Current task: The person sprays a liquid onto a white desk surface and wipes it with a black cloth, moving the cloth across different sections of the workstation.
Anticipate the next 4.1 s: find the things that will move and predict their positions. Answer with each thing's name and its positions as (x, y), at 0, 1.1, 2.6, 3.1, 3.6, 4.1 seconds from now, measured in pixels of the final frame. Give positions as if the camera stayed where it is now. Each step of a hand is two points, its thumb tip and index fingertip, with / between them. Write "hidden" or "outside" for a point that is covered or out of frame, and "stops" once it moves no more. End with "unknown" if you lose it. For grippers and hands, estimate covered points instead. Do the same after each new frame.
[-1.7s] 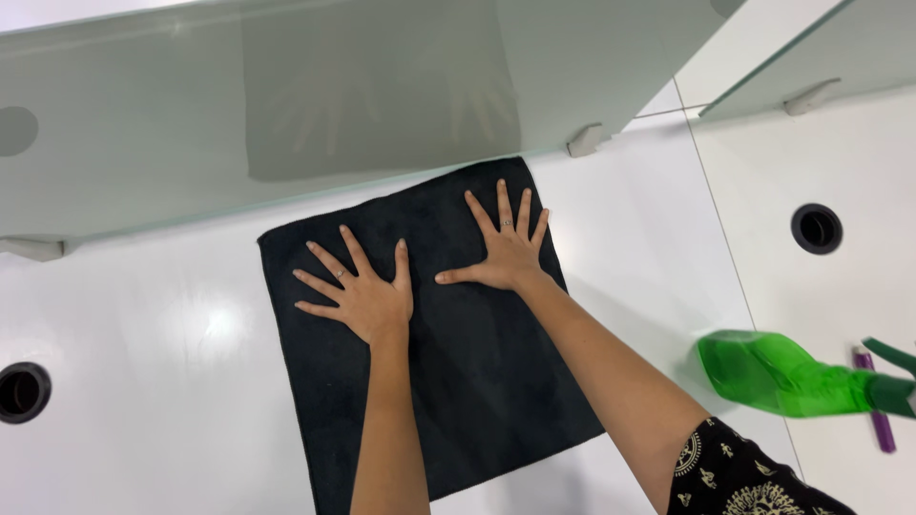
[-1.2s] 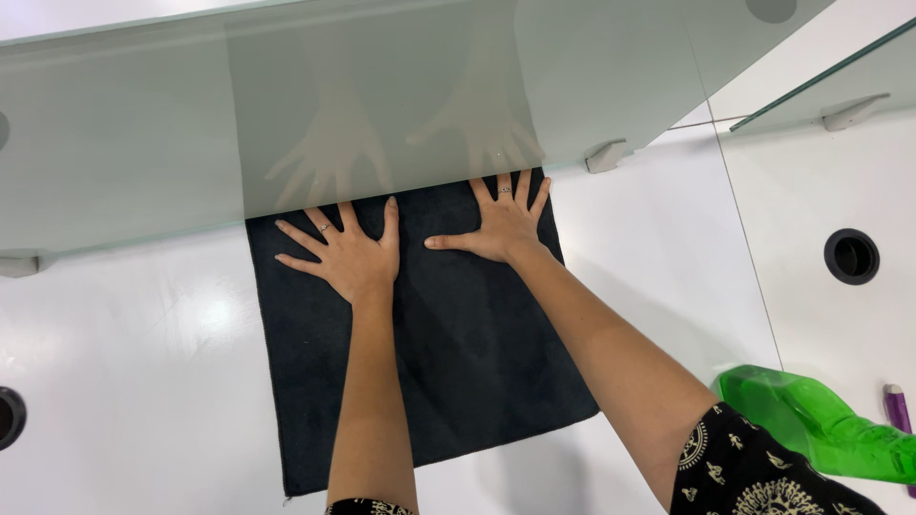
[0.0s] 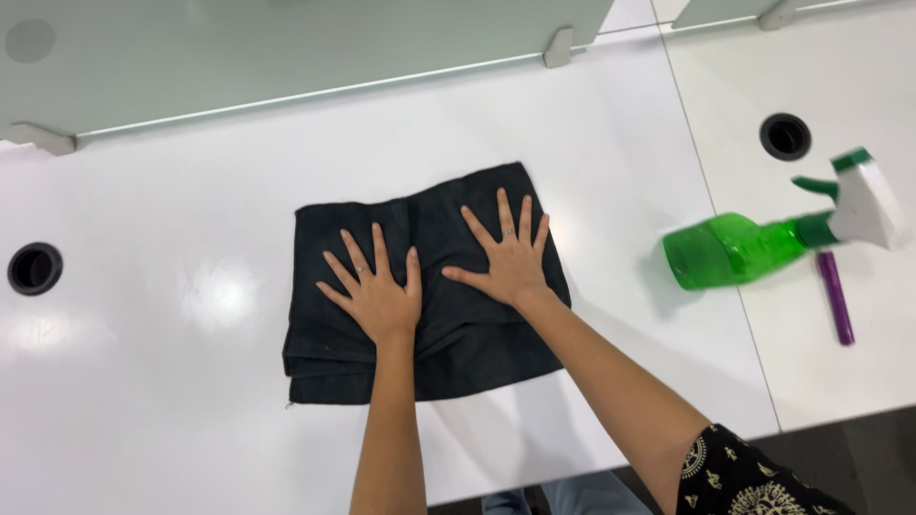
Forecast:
black cloth: (424, 293) (493, 441) (517, 407) stops
green spray bottle: (773, 240) (773, 240) (799, 215) (772, 264) (774, 279) (841, 349)
left hand: (413, 253)/(376, 228) (453, 338)/(416, 304) (562, 300)/(481, 264) (571, 301)/(478, 258) (583, 302)/(487, 263) (588, 296)/(489, 257)
right hand: (445, 278)/(464, 209) (561, 392)/(578, 328) (759, 212)/(762, 154) (706, 227)/(711, 201) (709, 218)/(714, 208) (768, 276)/(770, 267)

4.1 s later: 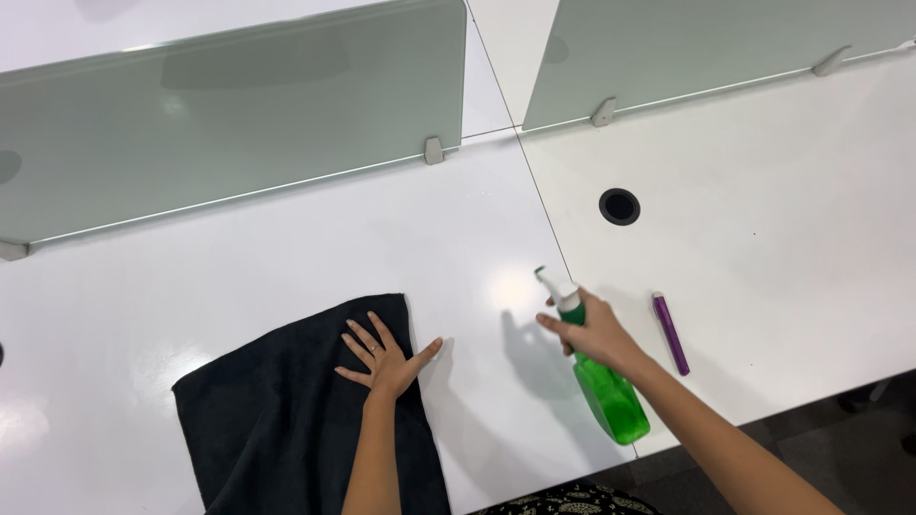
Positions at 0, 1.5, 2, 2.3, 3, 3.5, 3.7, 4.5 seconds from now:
green spray bottle: (595, 369) (607, 481) (689, 420) (695, 300) (685, 269) (670, 286) stops
purple pen: (670, 333) (670, 333) (670, 333) (670, 333) (670, 333) (670, 333) (627, 347) (697, 330)
left hand: (444, 343)/(369, 317) (399, 335)/(363, 317) (358, 359)/(320, 350) (346, 352)/(304, 341) (343, 362)/(299, 351) (352, 355)/(310, 343) (352, 354)/(308, 343) (354, 349)/(314, 337)
right hand: (538, 319)/(552, 310) (531, 460)/(542, 431) (608, 382)/(616, 366) (646, 276)/(652, 249) (663, 244)/(679, 212) (613, 330)/(653, 315) (584, 353)/(603, 339) (691, 335)/(689, 323)

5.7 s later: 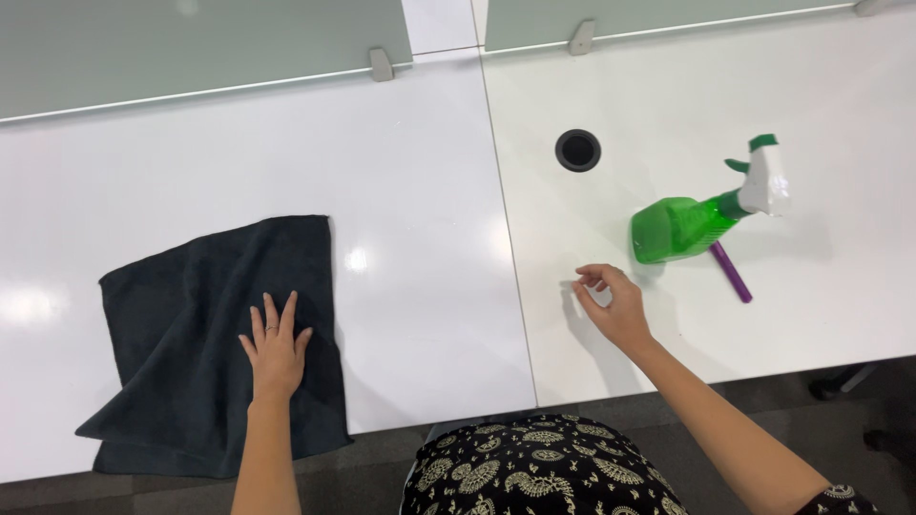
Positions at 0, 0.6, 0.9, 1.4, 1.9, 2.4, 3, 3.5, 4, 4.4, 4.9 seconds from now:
black cloth: (222, 351) (296, 336) (339, 336) (346, 331) (346, 298) (331, 251) (338, 227) (339, 221) (344, 232) (344, 245) (364, 286)
left hand: (309, 330)/(292, 295) (422, 309)/(406, 273) (457, 310)/(439, 279) (378, 260)/(343, 234) (384, 226)/(353, 197) (373, 183)/(331, 158) (375, 170)/(346, 160) (372, 167)/(339, 158) (377, 174)/(343, 167) (372, 190)/(348, 169) (412, 243)/(395, 221)
right hand: (578, 287)/(580, 272) (486, 303)/(491, 284) (470, 276)/(475, 260) (429, 249)/(450, 215) (398, 245)/(425, 192) (390, 202)/(401, 152) (384, 185)/(387, 140) (383, 175)/(405, 118) (397, 169)/(435, 116) (383, 193)/(384, 156) (420, 247)/(414, 211)

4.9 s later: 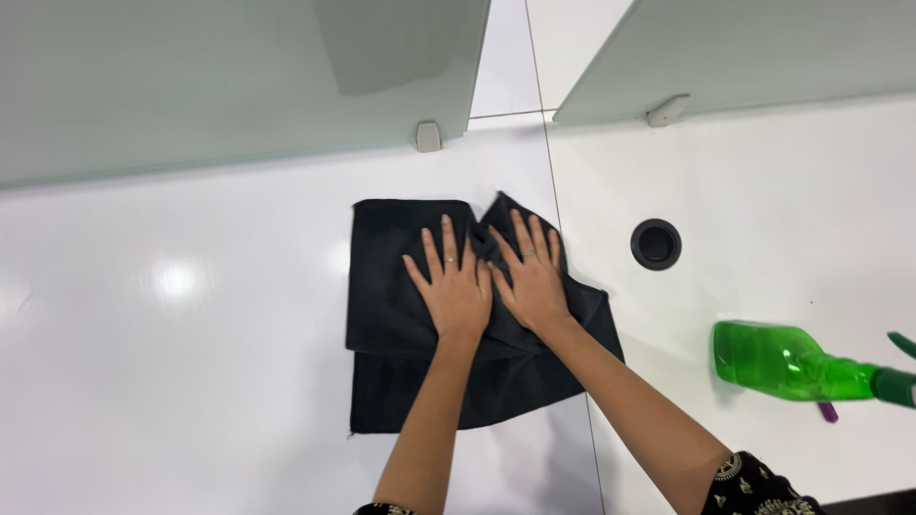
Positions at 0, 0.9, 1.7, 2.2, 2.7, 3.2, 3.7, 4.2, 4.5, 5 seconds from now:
black cloth: (472, 318) (441, 389) (453, 368) (490, 411) (494, 435) (449, 422) (528, 395) (515, 389) (506, 392) (500, 368)
left hand: (483, 260)/(467, 234) (457, 340)/(438, 306) (463, 328)/(439, 299) (506, 397)/(487, 365) (501, 430)/(492, 397) (461, 420)/(432, 386) (533, 400)/(501, 361) (521, 391)/(488, 352) (512, 378)/(480, 340) (505, 314)/(471, 277)
right hand: (493, 267)/(492, 227) (467, 360)/(471, 319) (475, 335)/(488, 287) (516, 407)/(520, 364) (511, 443)/(538, 395) (476, 446)/(496, 392) (569, 397)/(619, 356) (522, 406)/(558, 348) (516, 425)/(551, 336) (515, 374)/(549, 276)

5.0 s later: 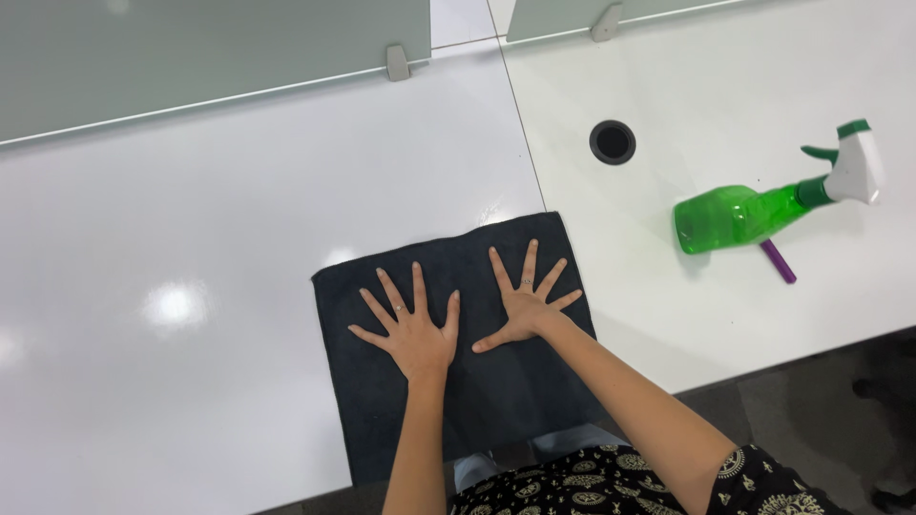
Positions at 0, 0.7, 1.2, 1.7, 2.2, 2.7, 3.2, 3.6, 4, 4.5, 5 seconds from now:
black cloth: (461, 351) (428, 239) (404, 180) (403, 173) (389, 218) (389, 266) (378, 294) (296, 312) stops
purple pen: (777, 259) (777, 259) (777, 259) (777, 259) (777, 259) (777, 259) (777, 259) (777, 259) (777, 259) (770, 255) (754, 251)
left hand: (455, 296)/(415, 265) (422, 195)/(377, 166) (398, 146)/(350, 116) (400, 145)/(361, 122) (404, 211)/(377, 186) (390, 250)/(359, 222) (447, 269)/(425, 240) (457, 292)/(439, 259) (464, 291)/(445, 259) (444, 282)/(420, 251) (451, 272)/(420, 240)
right hand: (475, 354)/(496, 250) (445, 255)/(460, 150) (417, 209)/(429, 105) (419, 207)/(418, 110) (411, 271)/(402, 181) (426, 303)/(404, 235) (588, 283)/(598, 246) (668, 292)/(683, 261) (683, 307)/(709, 273) (717, 288)/(714, 258) (695, 285)/(699, 249)

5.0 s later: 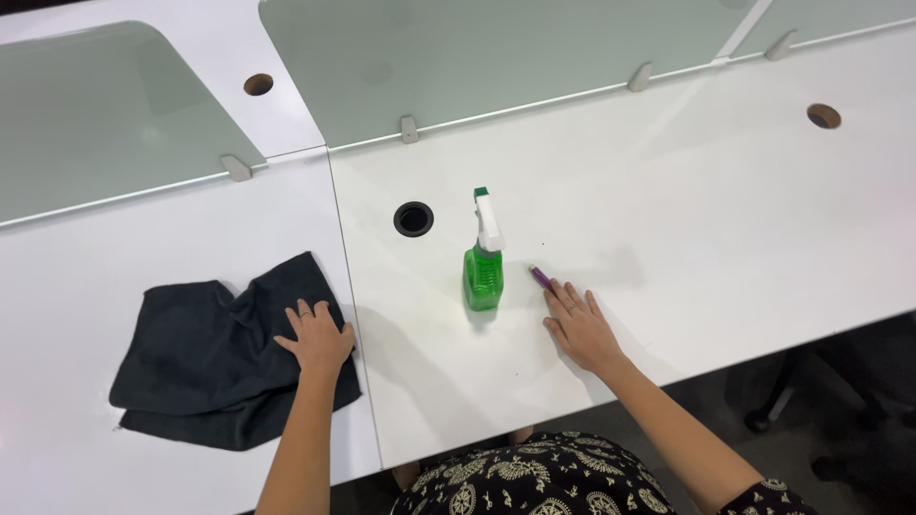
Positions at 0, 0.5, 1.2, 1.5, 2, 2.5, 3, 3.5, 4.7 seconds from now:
green spray bottle: (484, 263) (484, 263) (410, 274) (414, 275) (426, 306) (424, 289) (466, 375) (504, 410) (589, 344)
purple pen: (548, 286) (603, 263) (607, 299) stops
left hand: (348, 329)/(321, 305) (336, 355)/(307, 331) (303, 365)/(295, 335) (300, 355)/(291, 331) (327, 369)/(298, 332) (329, 367)/(296, 328) (327, 366)/(295, 324) (316, 368)/(283, 322) (315, 362)/(282, 321)
right hand: (547, 322)/(550, 292) (573, 302)/(588, 264) (392, 261)/(405, 212) (406, 258)/(416, 226) (407, 283)/(407, 255) (401, 260)/(405, 248) (424, 344)/(431, 337) (453, 373)/(455, 366) (542, 304)/(539, 289)

